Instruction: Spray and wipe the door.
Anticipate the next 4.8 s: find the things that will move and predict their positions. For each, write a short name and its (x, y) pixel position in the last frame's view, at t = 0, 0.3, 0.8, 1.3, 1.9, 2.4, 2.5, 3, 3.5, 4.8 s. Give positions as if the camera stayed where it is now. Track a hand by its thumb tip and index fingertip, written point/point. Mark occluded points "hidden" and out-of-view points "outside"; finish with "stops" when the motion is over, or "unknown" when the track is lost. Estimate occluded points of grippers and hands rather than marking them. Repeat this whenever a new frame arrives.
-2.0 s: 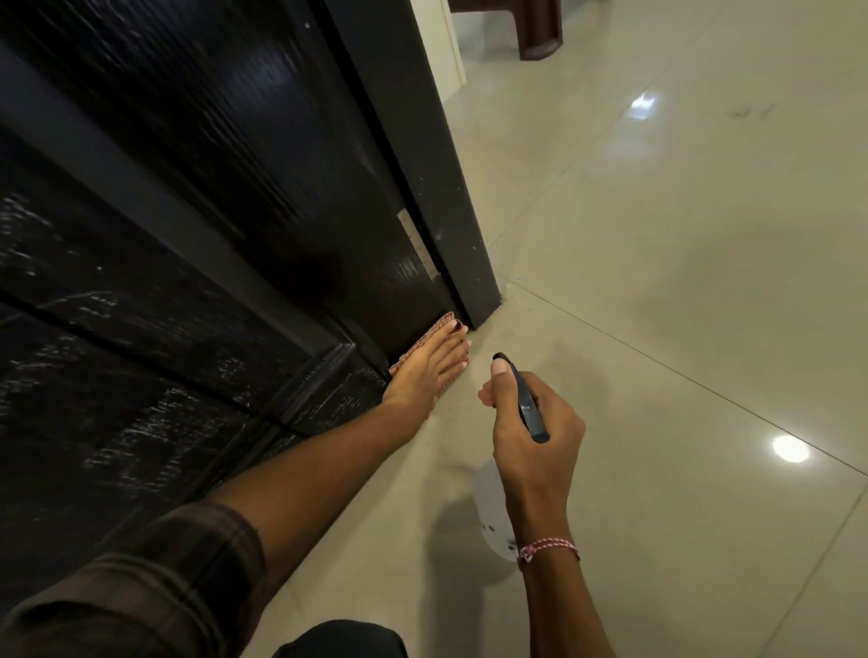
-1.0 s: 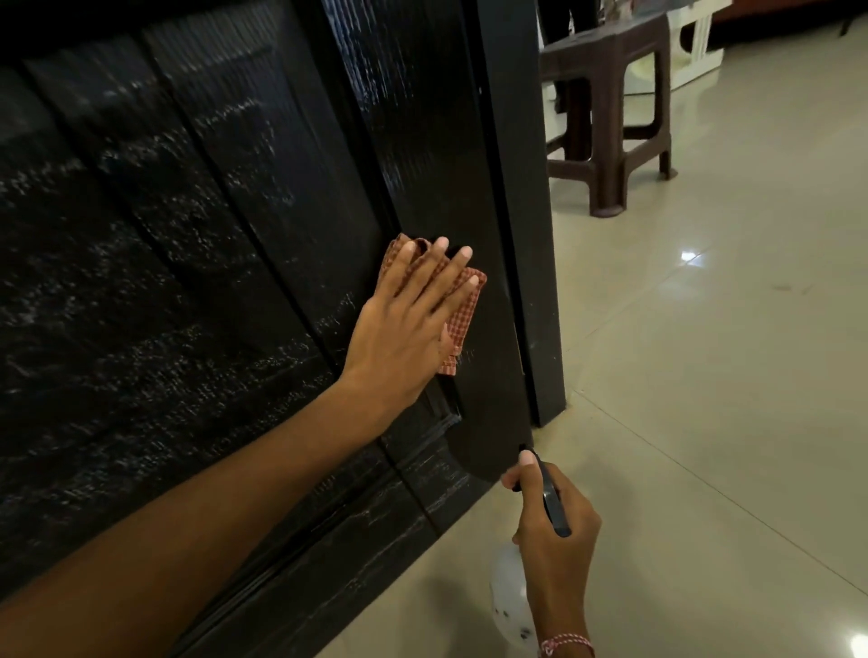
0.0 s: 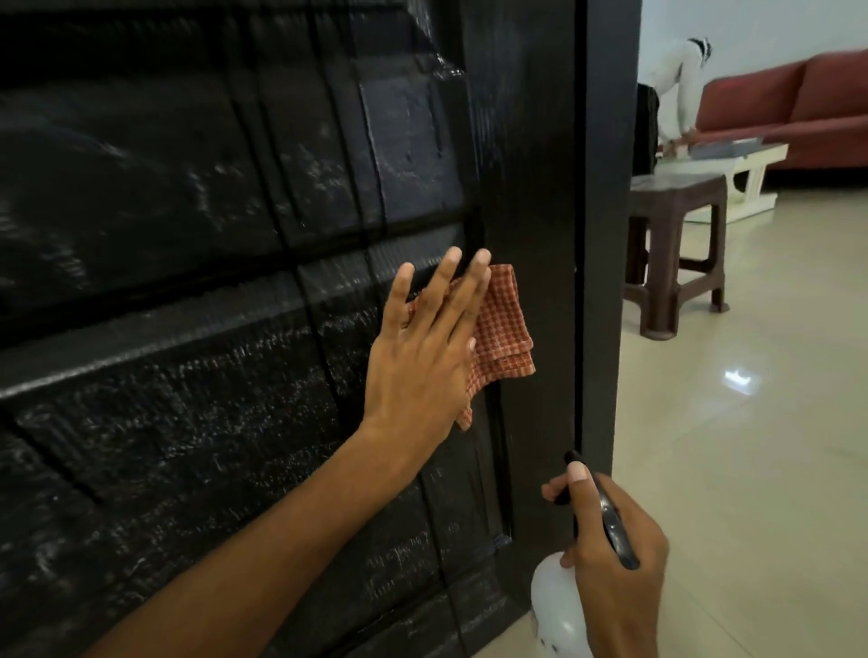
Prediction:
red checkered cloth: (475, 332) (478, 274) (467, 45) outside outside outside outside outside outside hidden
white spray bottle with black trigger: (572, 577) (561, 517) (592, 439) (558, 373) (500, 318) (384, 240) (383, 237) (305, 247) outside hidden
left hand: (479, 335)/(490, 267) (477, 285)/(498, 207) (468, 69)/outside (478, 8)/outside outside outside outside outside outside unknown
right hand: (578, 476)/(554, 486) (561, 408)/(539, 433) (588, 324)/(554, 369) (530, 267)/(520, 325) (491, 167)/(456, 225) outside/(335, 100) outside/(333, 91) outside/(228, 106) outside unknown

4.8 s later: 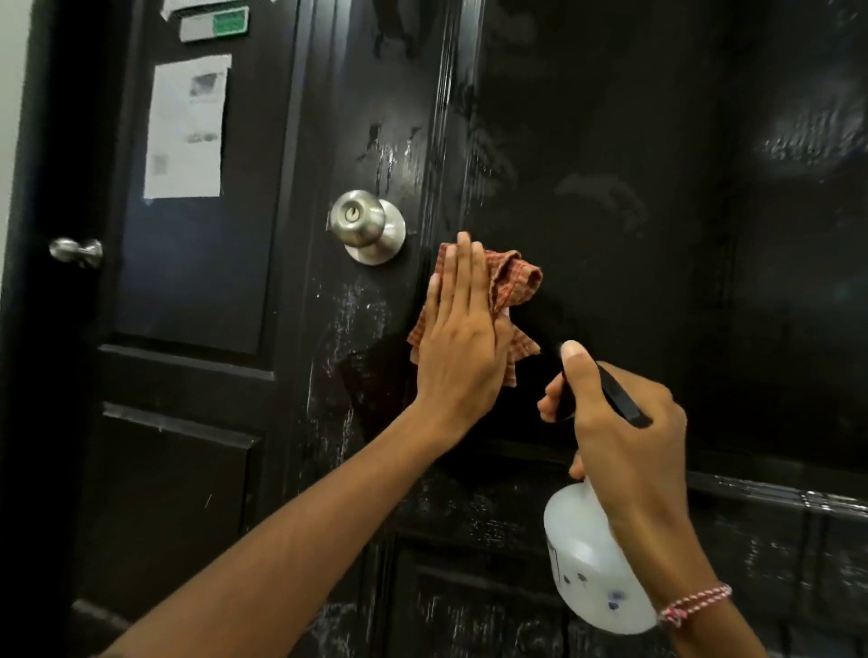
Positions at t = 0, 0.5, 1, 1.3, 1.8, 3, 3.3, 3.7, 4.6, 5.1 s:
red checkered cloth: (480, 309) (418, 344) (324, 340) (279, 326) (278, 377) (264, 642) outside outside outside (347, 363)
white spray bottle with black trigger: (599, 513) (566, 450) (548, 458) (508, 452) (436, 478) outside outside outside outside outside
left hand: (486, 310)/(458, 254) (413, 327)/(392, 286) (306, 323)/(304, 302) (267, 305)/(250, 282) (269, 363)/(268, 336) (250, 638)/(272, 606) outside outside outside (338, 348)/(310, 299)
right hand: (571, 340)/(547, 401) (524, 286)/(511, 351) (494, 291)/(482, 354) (466, 285)/(448, 342) (391, 331)/(384, 390) outside outside outside outside (400, 648)/outside

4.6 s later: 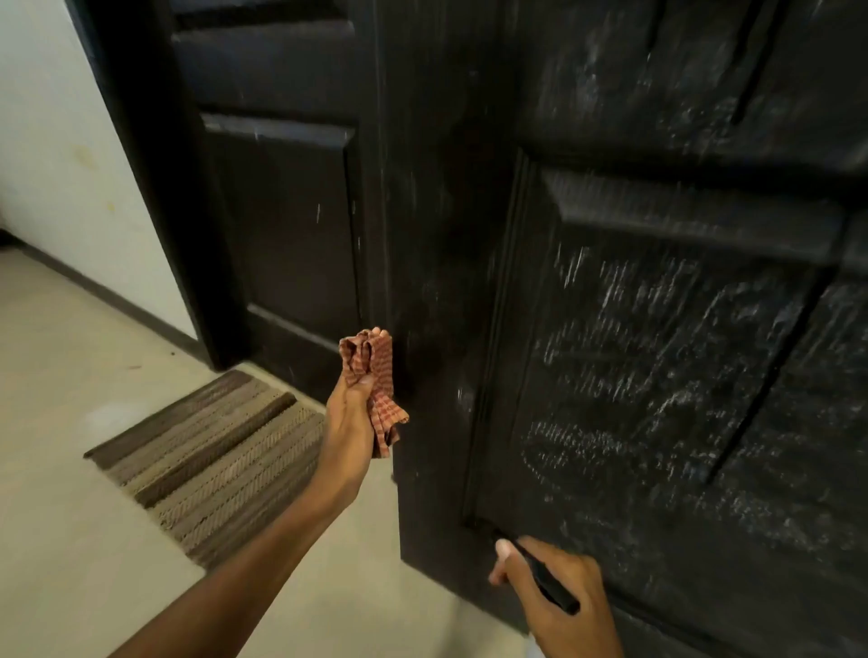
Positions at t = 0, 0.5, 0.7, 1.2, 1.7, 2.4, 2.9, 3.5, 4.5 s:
red checkered cloth: (374, 385) outside outside outside outside outside outside (455, 205) (439, 467)
white spray bottle with black trigger: (545, 604) (609, 317) (719, 195) (784, 111) (759, 95) (738, 259) (737, 377) (636, 516) (577, 606)
left hand: (356, 368)/(367, 351) outside outside outside outside outside outside (507, 200)/(428, 134) (464, 467)/(411, 426)
right hand: (489, 538)/(494, 577) (538, 260)/(537, 357) (613, 80)/(596, 233) outside/(657, 11) outside (739, 35)/(652, 151) (727, 205)/(657, 278) (640, 379)/(592, 418) (577, 503)/(549, 529)

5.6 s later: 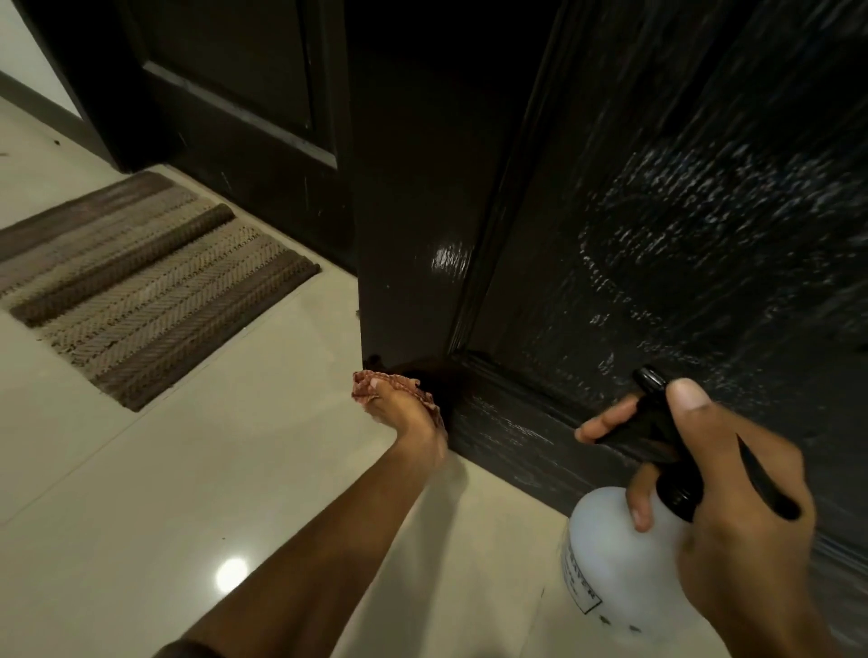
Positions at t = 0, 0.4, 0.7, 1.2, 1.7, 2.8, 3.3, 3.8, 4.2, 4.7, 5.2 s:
red checkered cloth: (397, 392) (412, 273) outside hidden hidden hidden hidden hidden hidden hidden hidden
white spray bottle with black trigger: (644, 529) outside hidden hidden hidden hidden hidden hidden hidden hidden hidden
left hand: (372, 371)/(375, 385) (378, 234)/(326, 255) outside unknown

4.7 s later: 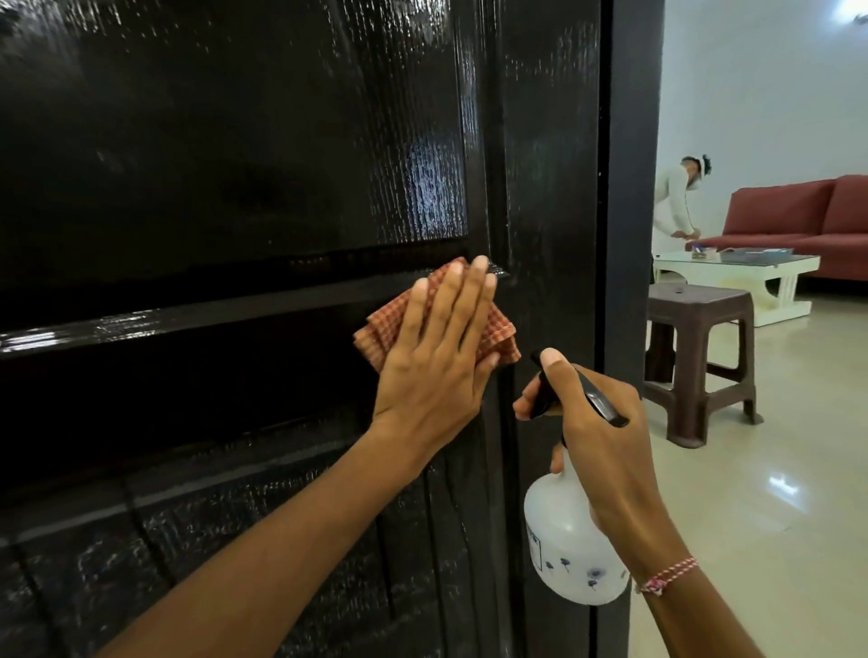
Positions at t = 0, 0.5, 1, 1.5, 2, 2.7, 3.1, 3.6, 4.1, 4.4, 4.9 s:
red checkered cloth: (437, 323) (475, 323) (312, 368) outside outside outside outside outside outside outside outside
white spray bottle with black trigger: (575, 502) (595, 548) (529, 572) (273, 624) outside outside outside outside outside outside outside
left hand: (497, 346)/(481, 274) (524, 347)/(515, 275) (374, 393)/(361, 312) (89, 467)/(49, 373) outside outside outside outside outside outside (20, 588)/outside
right hand: (550, 355)/(528, 402) (569, 395)/(545, 433) (490, 383)/(469, 439) (220, 417)/(214, 488) (42, 508)/(39, 591) (60, 542)/(56, 625) outside outside outside (256, 640)/outside (357, 591)/outside

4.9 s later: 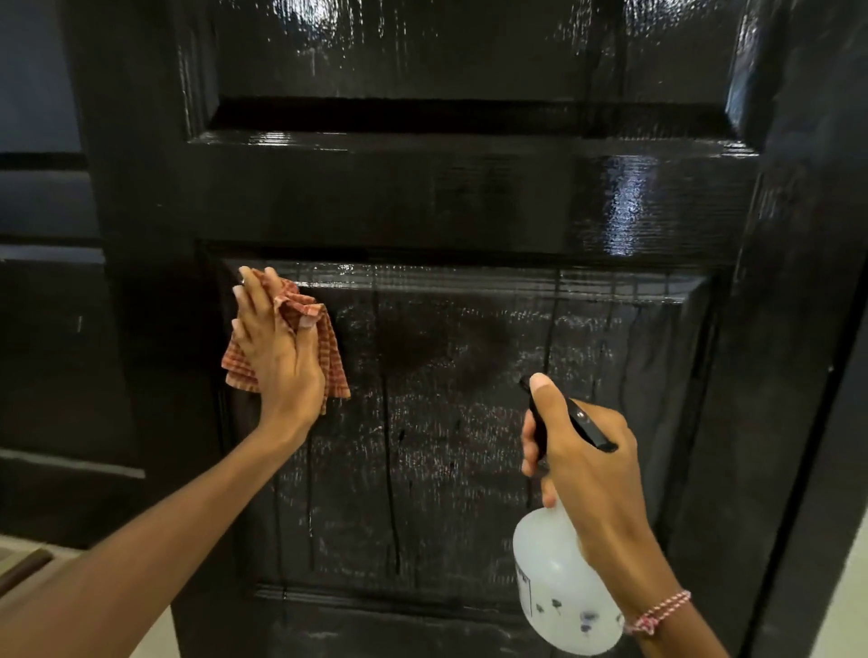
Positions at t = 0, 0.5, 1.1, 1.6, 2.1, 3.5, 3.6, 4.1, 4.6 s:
red checkered cloth: (287, 339) (328, 336) (399, 337) (565, 326) (622, 350) (334, 341) (311, 333) (260, 360) (256, 436)
white spray bottle with black trigger: (567, 540) (651, 542) (719, 558) (716, 541) (718, 584) (481, 568) (465, 566) (417, 566) (376, 572)
left hand: (308, 313)/(266, 271) (354, 312)/(314, 268) (438, 320)/(400, 270) (618, 346)/(611, 282) (653, 377)/(685, 326) (379, 355)/(361, 297) (350, 337)/(320, 283) (285, 338)/(241, 295) (279, 415)/(253, 372)
right hand: (538, 380)/(520, 441) (634, 379)/(603, 430) (694, 395)/(662, 443) (698, 387)/(665, 434) (719, 434)/(684, 478) (475, 456)/(459, 505) (458, 456)/(441, 504) (400, 448)/(385, 495) (343, 443)/(336, 495)

